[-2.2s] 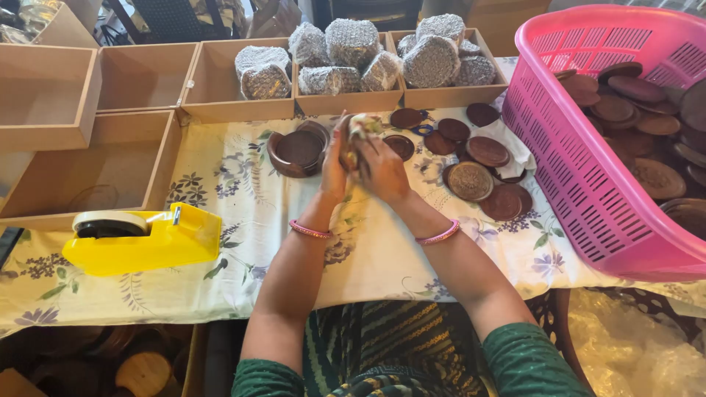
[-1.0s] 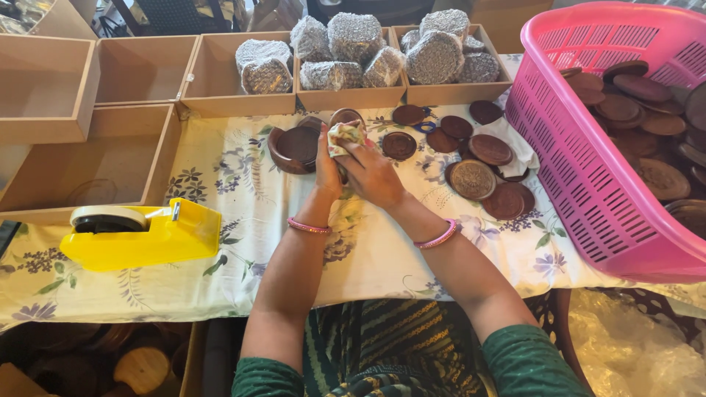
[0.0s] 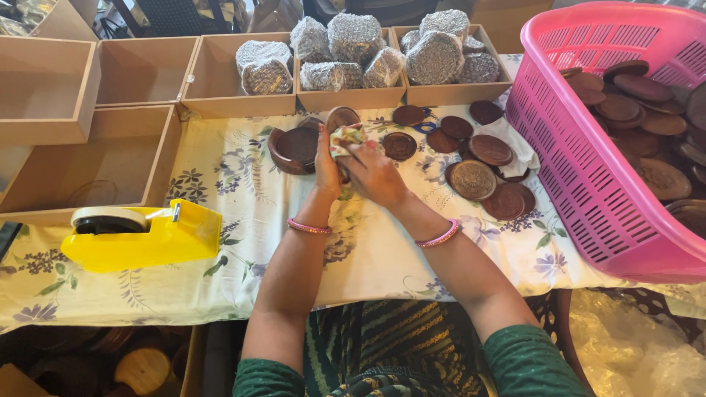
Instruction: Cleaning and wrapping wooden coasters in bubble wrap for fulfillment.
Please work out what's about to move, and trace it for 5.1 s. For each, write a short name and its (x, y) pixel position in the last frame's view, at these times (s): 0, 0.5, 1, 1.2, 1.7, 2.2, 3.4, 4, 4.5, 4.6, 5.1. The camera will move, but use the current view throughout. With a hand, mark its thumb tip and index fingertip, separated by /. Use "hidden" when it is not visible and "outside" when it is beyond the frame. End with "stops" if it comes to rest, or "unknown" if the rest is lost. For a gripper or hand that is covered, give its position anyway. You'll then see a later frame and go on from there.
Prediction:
floral wiping cloth: (346, 140) (352, 136) (352, 133) (365, 128) (355, 132) (355, 129) (370, 122) (356, 130) (369, 122) (364, 122) (345, 142)
light brown carved wooden coaster: (343, 127) (352, 133) (352, 133) (351, 138) (352, 134) (349, 137) (353, 136) (350, 131) (353, 138) (354, 138) (344, 124)
left hand: (320, 128)/(352, 125) (330, 130)/(357, 125) (328, 130)/(353, 129) (330, 132)/(358, 126) (330, 134)/(356, 143) (330, 132)/(356, 129) (337, 133)/(359, 124) (329, 129)/(353, 122) (339, 130)/(360, 131) (344, 131)/(363, 134) (320, 126)/(350, 128)
right hand: (348, 168)/(339, 154) (351, 163)/(342, 148) (354, 163)/(344, 147) (363, 148)/(360, 134) (355, 163)/(347, 148) (354, 158)/(350, 140) (357, 150)/(362, 128) (355, 160)/(346, 143) (363, 151)/(361, 131) (362, 151)/(357, 136) (345, 170)/(340, 160)

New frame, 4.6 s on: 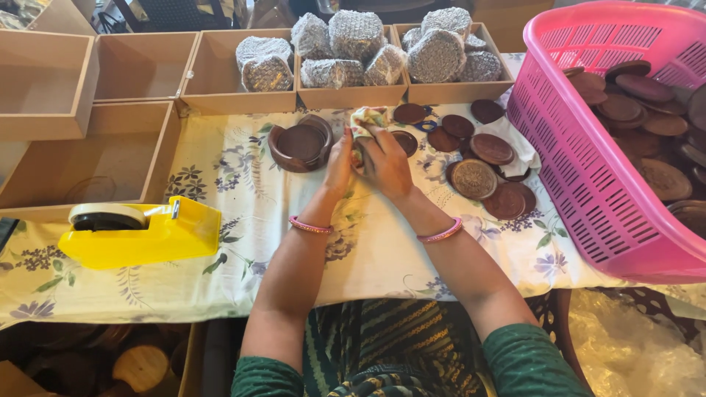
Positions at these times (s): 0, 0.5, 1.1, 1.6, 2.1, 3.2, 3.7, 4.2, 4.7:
floral wiping cloth: (366, 121) (347, 141) (374, 120) (378, 119) (366, 125) (374, 119) (366, 124) (364, 129) (361, 130)
light brown carved wooden coaster: (355, 137) (346, 122) (354, 137) (356, 138) (354, 140) (356, 134) stops
left hand: (345, 129)/(365, 133) (321, 124)/(352, 127) (337, 128)/(358, 126) (340, 133)/(354, 119) (345, 129)/(353, 127) (348, 131)/(361, 120) (340, 129)/(355, 118) (335, 127)/(352, 117) (341, 128)/(357, 122)
right hand: (364, 150)/(359, 135) (346, 170)/(341, 159) (363, 147)/(365, 126) (367, 150)/(367, 124) (361, 155)/(357, 135) (360, 149)/(367, 122) (353, 154)/(361, 126) (353, 164)/(359, 131) (349, 161)/(356, 132)

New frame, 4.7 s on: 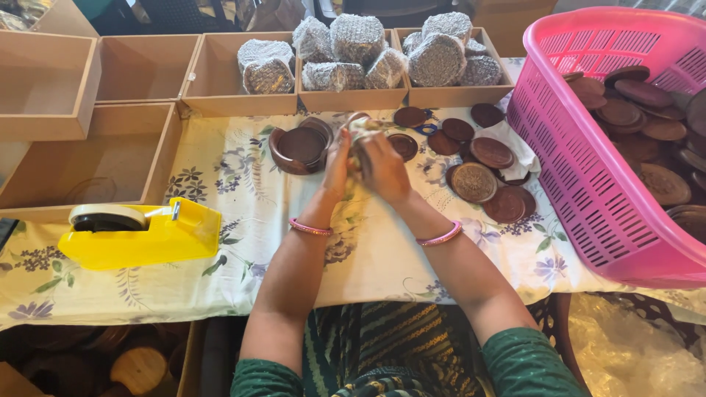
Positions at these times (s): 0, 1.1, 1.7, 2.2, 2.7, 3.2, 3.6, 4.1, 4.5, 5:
floral wiping cloth: (362, 132) (359, 138) (364, 136) (364, 139) (356, 146) (357, 146) (358, 145) (365, 139) (371, 138) (371, 131)
right hand: (350, 164)/(357, 134) (353, 161)/(353, 139) (352, 163)/(361, 135) (354, 161)/(361, 135) (357, 167)/(357, 146) (357, 167)/(355, 151) (356, 170)/(355, 157) (357, 166)/(360, 139) (371, 152)/(372, 129) (362, 150)/(368, 131)

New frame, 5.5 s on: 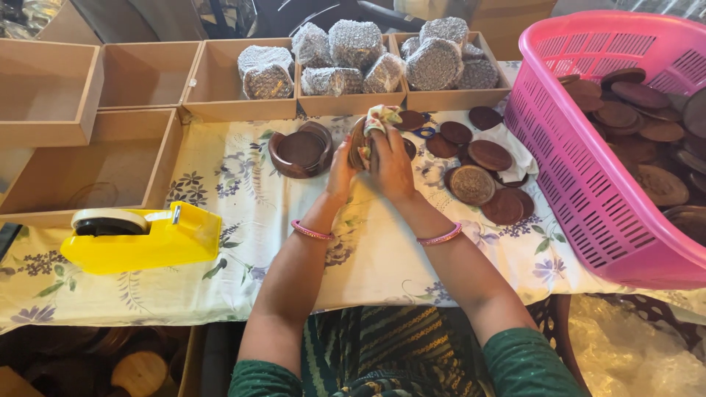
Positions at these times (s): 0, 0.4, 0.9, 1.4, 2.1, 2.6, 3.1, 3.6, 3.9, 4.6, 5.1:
floral wiping cloth: (379, 120) (370, 121) (364, 123) (392, 105) (352, 125) (377, 116) (391, 122) (435, 98) (525, 160) (353, 131) (349, 131)
light brown carved wooden coaster: (359, 142) (351, 142) (348, 132) (374, 144) (339, 149) (373, 155) (376, 167) (309, 141) (308, 140) (302, 145) (302, 145)
reddish brown wooden coaster: (490, 156) (490, 156) (490, 156) (490, 156) (490, 156) (490, 156) (490, 156) (490, 156) (493, 155) (351, 152) (349, 157)
left hand: (345, 136)/(364, 130) (333, 132)/(354, 125) (333, 132)/(351, 124) (357, 134)/(376, 131) (319, 125)/(358, 114) (362, 140)/(387, 132) (391, 150)/(373, 118) (331, 141)/(320, 125) (349, 144)/(312, 127) (334, 133)/(360, 123) (336, 131)/(359, 125)
right hand: (372, 147)/(372, 126) (354, 165)/(361, 135) (360, 158)/(356, 141) (380, 136)/(391, 111) (348, 168)/(352, 154) (378, 152)/(382, 126) (395, 126)/(395, 120) (433, 112)/(437, 99) (457, 142)/(487, 133) (356, 161)/(356, 144) (353, 170)/(352, 145)

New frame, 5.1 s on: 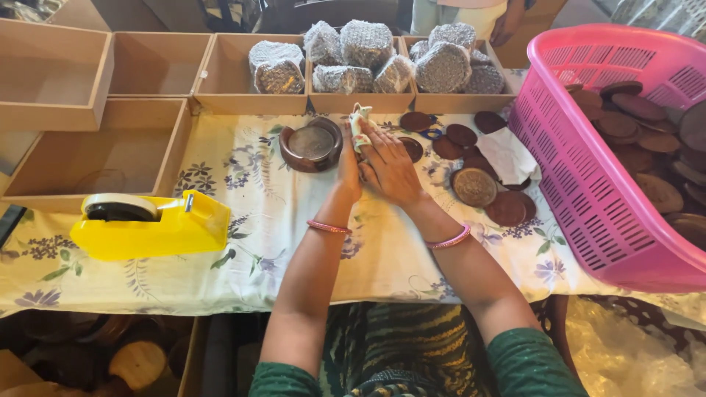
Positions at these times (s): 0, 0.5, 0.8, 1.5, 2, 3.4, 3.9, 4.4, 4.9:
floral wiping cloth: (360, 126) (359, 128) (359, 127) (360, 129) (357, 136) (360, 130) (360, 136) (358, 139) (353, 140)
left hand: (345, 126)/(367, 121) (343, 133)/(370, 129) (344, 131)/(370, 127) (343, 130)/(368, 126) (328, 129)/(361, 118) (333, 130)/(366, 127) (328, 130)/(362, 119) (329, 128)/(363, 123) (325, 131)/(353, 121)
right hand: (362, 164)/(362, 140) (362, 164)/(361, 141) (363, 164)/(361, 141) (362, 161)/(361, 137) (359, 168)/(355, 151) (359, 165)/(358, 146) (363, 171)/(358, 155) (358, 176)/(357, 162) (354, 177)/(352, 163)

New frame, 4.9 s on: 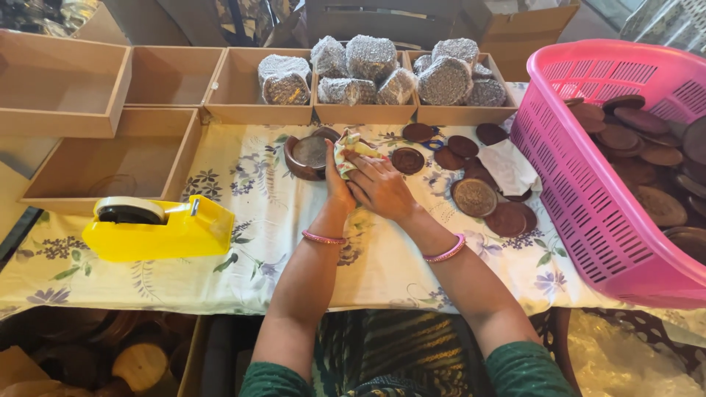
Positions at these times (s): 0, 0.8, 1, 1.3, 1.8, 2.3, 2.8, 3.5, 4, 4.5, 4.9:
floral wiping cloth: (350, 151) (353, 144) (367, 134) (369, 130) (376, 127) (357, 152) (355, 149) (372, 137) (380, 133) (358, 160) (398, 131)
reddish brown wooden coaster: (346, 164) (345, 161) (357, 155) (363, 158) (370, 159) (354, 162) (354, 161) (370, 167) (375, 164) (344, 152) (383, 167)
left hand: (324, 142)/(351, 133) (322, 140)/(357, 136) (332, 141)/(359, 132) (348, 147)/(362, 137) (358, 144)/(375, 140) (344, 142)/(369, 130) (339, 147)/(361, 136) (351, 148)/(375, 143) (359, 144)/(386, 143) (324, 143)/(350, 126) (366, 148)/(396, 143)
right hand: (350, 186)/(349, 172) (353, 179)/(351, 165) (364, 170)/(363, 146) (362, 172)/(363, 142) (367, 168)/(370, 142) (361, 180)/(361, 169) (348, 191)/(350, 166) (368, 171)/(368, 155) (375, 157)/(376, 133) (366, 178)/(364, 166) (385, 156)/(400, 126)

